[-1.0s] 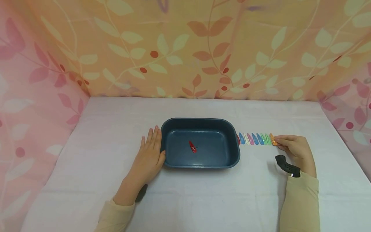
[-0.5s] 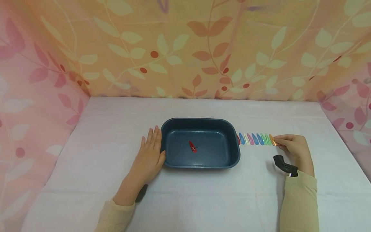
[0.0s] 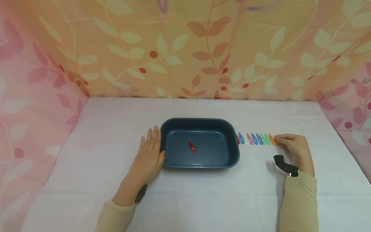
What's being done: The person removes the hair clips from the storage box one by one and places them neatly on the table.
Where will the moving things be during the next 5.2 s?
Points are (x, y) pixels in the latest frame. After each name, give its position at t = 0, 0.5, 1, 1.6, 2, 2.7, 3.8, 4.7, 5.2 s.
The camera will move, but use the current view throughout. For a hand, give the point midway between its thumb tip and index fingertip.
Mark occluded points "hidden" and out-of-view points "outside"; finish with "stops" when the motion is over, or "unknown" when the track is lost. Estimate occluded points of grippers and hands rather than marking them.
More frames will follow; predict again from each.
right hand: (274, 139) (277, 138) (278, 137) (277, 134) (275, 131) (258, 131) (247, 130) (238, 134) (233, 135)

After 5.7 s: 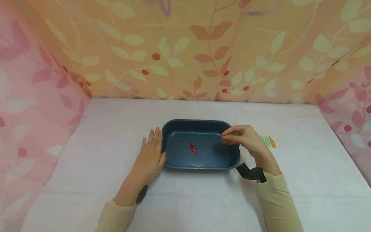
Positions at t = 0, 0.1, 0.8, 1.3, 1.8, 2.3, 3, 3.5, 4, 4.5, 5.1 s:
red hair clip: (193, 148) (193, 148) (193, 148) (193, 148) (193, 148) (193, 148) (193, 149) (194, 149) (193, 149) (193, 144) (197, 138)
right hand: (223, 137) (221, 137) (209, 138) (203, 138) (197, 140) (196, 147) (194, 149) (194, 149) (193, 150) (193, 143) (196, 136)

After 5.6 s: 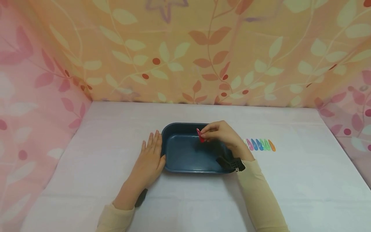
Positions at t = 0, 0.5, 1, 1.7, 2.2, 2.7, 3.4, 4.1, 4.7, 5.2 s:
red hair clip: (200, 135) (208, 135) (216, 136) (227, 136) (232, 134) (239, 133) (247, 132) (256, 132) (263, 134) (275, 139)
right hand: (201, 135) (210, 135) (217, 136) (228, 136) (233, 134) (240, 134) (247, 134) (257, 134) (265, 135) (277, 139)

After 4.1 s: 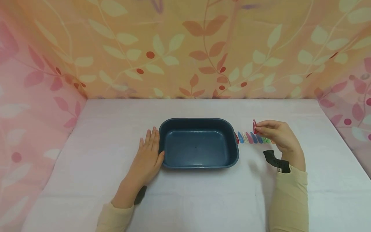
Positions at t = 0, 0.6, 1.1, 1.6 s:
red hair clip: (255, 126) (263, 128) (274, 132) (278, 136)
right hand: (256, 128) (265, 129) (277, 132) (280, 137)

